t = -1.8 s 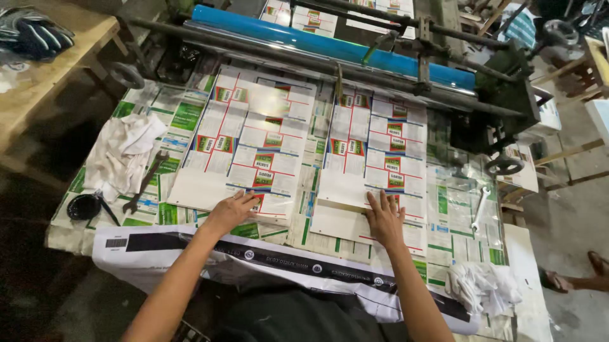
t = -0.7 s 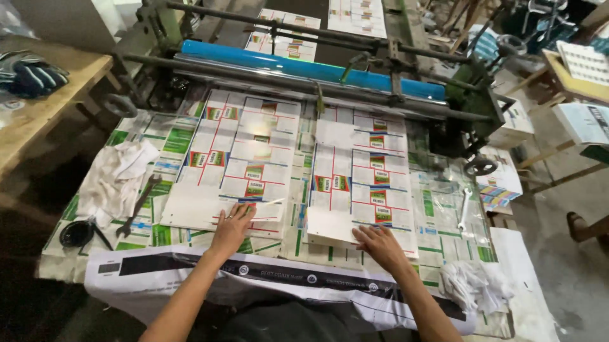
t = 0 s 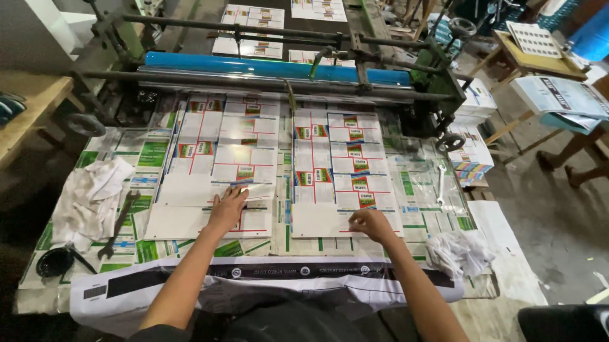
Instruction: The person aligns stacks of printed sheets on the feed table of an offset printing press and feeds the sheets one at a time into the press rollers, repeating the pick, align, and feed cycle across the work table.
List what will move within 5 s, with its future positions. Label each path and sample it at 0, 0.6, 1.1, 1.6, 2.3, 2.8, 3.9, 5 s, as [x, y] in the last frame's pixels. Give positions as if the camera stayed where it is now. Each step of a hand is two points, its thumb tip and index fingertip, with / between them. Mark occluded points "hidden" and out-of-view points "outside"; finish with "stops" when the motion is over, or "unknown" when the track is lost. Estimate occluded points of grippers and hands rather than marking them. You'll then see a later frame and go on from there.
printed label sheet: [224, 147] [242, 123] [227, 106] [227, 106] [227, 106] [227, 106] hidden hidden
printed label sheet: [341, 171] [346, 162] [342, 168] [342, 159] [340, 141] [310, 33] stops
printed label sheet: [195, 222] [195, 222] [218, 181] [217, 167] [213, 164] [216, 162] [220, 139] [248, 44]
printed label sheet: hidden hidden hidden hidden [336, 217] [345, 188] [340, 168] [339, 152]
printed label sheet: hidden hidden hidden hidden hidden hidden [202, 215] [216, 173]
left hand: [244, 203]/[247, 191] [247, 215]/[245, 188] [242, 231]/[243, 214] [241, 230]/[243, 211] [227, 206]/[231, 191] [239, 234]/[243, 214] [250, 189]/[249, 171] [239, 237]/[239, 212]
right hand: [350, 231]/[351, 224] [353, 223]/[357, 224] [364, 231]/[356, 217] [347, 220]/[342, 201] [336, 194]/[342, 173] [347, 240]/[342, 215] [356, 229]/[347, 211] [339, 212]/[339, 194]

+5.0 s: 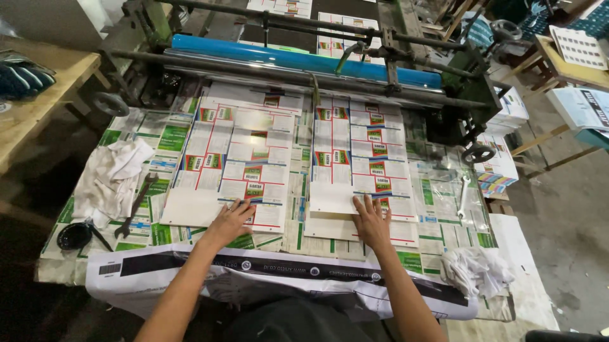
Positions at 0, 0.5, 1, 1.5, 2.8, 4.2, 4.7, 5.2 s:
printed label sheet: [362, 157] [364, 147] [357, 118] [357, 118] [357, 118] hidden hidden hidden
printed label sheet: [233, 166] [236, 161] [237, 158] [233, 158] [283, 35] [283, 35] [283, 35] hidden
printed label sheet: [343, 228] [343, 228] [361, 197] [359, 180] [357, 174] [355, 123] stops
printed label sheet: hidden hidden hidden hidden [228, 187] [236, 161] [237, 151] [241, 143]
printed label sheet: hidden hidden hidden hidden hidden [359, 205] [360, 182] [359, 170]
left hand: [252, 233]/[253, 208] [245, 225]/[253, 216] [252, 229]/[256, 218] [252, 219]/[258, 206] [259, 234]/[254, 200] [248, 234]/[256, 216] [255, 213]/[260, 197] [260, 203]/[263, 186]
right hand: [354, 217]/[355, 198] [351, 198]/[359, 177] [358, 248]/[359, 222] [369, 238]/[363, 221] [364, 240]/[358, 220] [348, 242]/[354, 210] [372, 229]/[368, 220] [374, 225]/[368, 217]

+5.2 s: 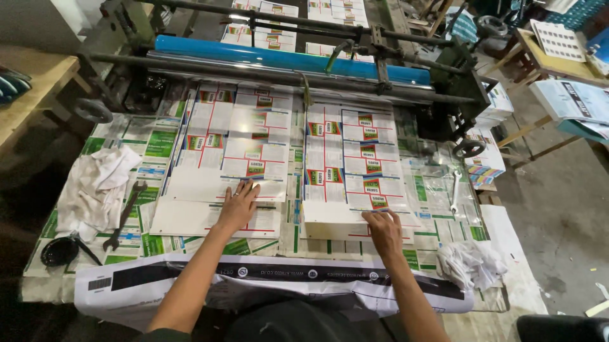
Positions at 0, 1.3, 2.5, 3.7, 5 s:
printed label sheet: [233, 143] [248, 100] hidden hidden hidden
printed label sheet: [354, 166] [353, 162] [350, 119] [350, 119] hidden
printed label sheet: [205, 220] [205, 220] [230, 160] [235, 129] [245, 92]
printed label sheet: hidden [331, 232] [355, 189] [360, 155] [353, 150]
printed label sheet: hidden hidden hidden [208, 206] [227, 167]
left hand: [255, 202]/[257, 186] [259, 237]/[254, 205] [253, 233]/[260, 215] [260, 182]/[262, 162] [251, 235]/[253, 218]
right hand: [371, 221]/[365, 213] [348, 225]/[349, 207] [357, 235]/[354, 219] [378, 199]/[371, 183] [351, 208]/[352, 190]

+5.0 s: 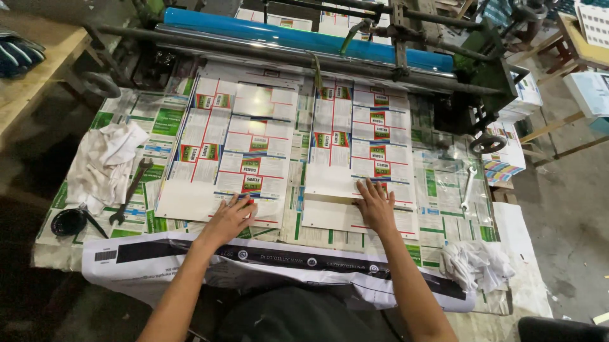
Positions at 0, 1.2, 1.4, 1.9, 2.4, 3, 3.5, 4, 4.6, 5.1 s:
printed label sheet: [362, 141] [361, 102] [361, 102] [361, 102] hidden hidden hidden hidden hidden hidden
printed label sheet: [230, 152] [241, 140] [238, 133] [239, 119] [247, 92] [247, 92] hidden hidden hidden hidden
printed label sheet: [343, 216] [362, 176] [362, 168] [367, 152] [359, 159] [358, 144] [359, 130] [351, 101] stops
printed label sheet: hidden [204, 205] [204, 205] [204, 205] [204, 205] [229, 159] [221, 146] [228, 140] [233, 128] [237, 112]
printed label sheet: hidden hidden hidden hidden hidden [342, 212] [342, 212] [353, 184] [353, 165] [353, 160]
left hand: [252, 222]/[255, 205] [256, 203]/[264, 186] [259, 196]/[265, 180] [261, 177]/[265, 155] [259, 229]/[253, 193] [250, 218]/[255, 200] [239, 192]/[245, 174] [254, 210]/[259, 190] [257, 191]/[264, 175] [266, 192]/[265, 170]
right hand: [357, 200]/[359, 181] [368, 228]/[363, 209] [365, 228]/[361, 208] [386, 197]/[380, 180] [352, 231]/[353, 209] [349, 204]/[352, 185] [347, 190]/[354, 167] [353, 233]/[351, 210] [364, 217]/[368, 213] [365, 225]/[356, 207]

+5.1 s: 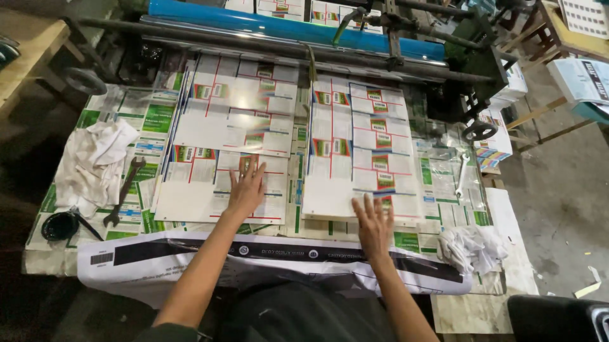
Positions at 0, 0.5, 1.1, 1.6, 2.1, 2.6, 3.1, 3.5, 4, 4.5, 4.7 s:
printed label sheet: [238, 105] [246, 77] [246, 77] hidden hidden hidden hidden hidden hidden hidden hidden
printed label sheet: [362, 150] [360, 140] [359, 131] [355, 83] [355, 83] [355, 83] [355, 83] hidden hidden hidden hidden
printed label sheet: [219, 185] [219, 185] [230, 148] [225, 137] [230, 126] [226, 119] [230, 104] [240, 77] [240, 77] hidden hidden
printed label sheet: hidden hidden [342, 206] [342, 206] [357, 165] [361, 145] [358, 147] [355, 142] [359, 131] [363, 121] [364, 99]
printed label sheet: hidden hidden hidden hidden hidden [205, 191] [205, 191] [205, 191] [225, 146] [231, 144] [227, 137]
left hand: [265, 186]/[263, 163] [258, 226]/[258, 191] [246, 218]/[253, 198] [246, 218]/[252, 197] [252, 197]/[256, 179] [254, 186]/[255, 168] [254, 173]/[253, 150] [255, 223]/[251, 187] [247, 211]/[249, 200] [242, 180]/[234, 183] [249, 205]/[249, 190]
right hand: [366, 214]/[357, 198] [352, 207]/[350, 189] [351, 186]/[349, 170] [347, 230]/[348, 192] [360, 222]/[357, 198] [372, 205]/[363, 190] [372, 213]/[361, 195] [356, 210]/[351, 191] [357, 192]/[353, 172] [349, 184]/[357, 159] [346, 227]/[354, 192]

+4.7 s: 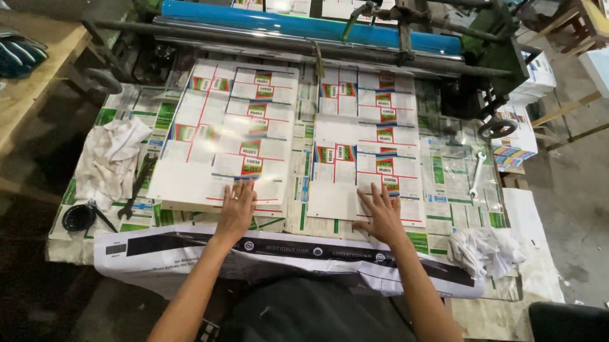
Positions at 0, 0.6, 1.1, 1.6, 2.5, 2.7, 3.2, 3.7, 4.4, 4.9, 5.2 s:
printed label sheet: [228, 135] [232, 123] [234, 107] [242, 83] hidden hidden hidden hidden hidden hidden hidden
printed label sheet: [364, 182] [355, 163] [350, 142] [355, 142] [357, 120] [357, 120] [359, 86] [359, 86] [359, 86] hidden hidden
printed label sheet: hidden [207, 195] [207, 195] [207, 195] [221, 137] [216, 142] [229, 129] [226, 122] [227, 100] [235, 75] [235, 75]
printed label sheet: hidden hidden hidden hidden [351, 196] [351, 196] [362, 170] [362, 151] [361, 143] [358, 137] [360, 128]
printed label sheet: hidden hidden hidden hidden hidden hidden hidden [193, 190] [193, 190] [193, 190] [207, 150]
left hand: [254, 202]/[254, 188] [258, 187]/[265, 172] [265, 168]/[263, 142] [260, 225]/[258, 187] [243, 200]/[246, 185] [238, 187]/[241, 171] [254, 200]/[258, 180] [258, 183]/[260, 166] [263, 182]/[260, 160] [256, 218]/[255, 192] [250, 211]/[252, 194]
right hand: [352, 224]/[361, 189] [371, 211]/[364, 194] [389, 193]/[383, 177] [363, 214]/[359, 193] [358, 178]/[356, 159] [352, 178]/[361, 155] [359, 219]/[359, 191] [378, 206]/[372, 202] [370, 207]/[359, 189] [361, 204]/[353, 184] [364, 193]/[357, 173]

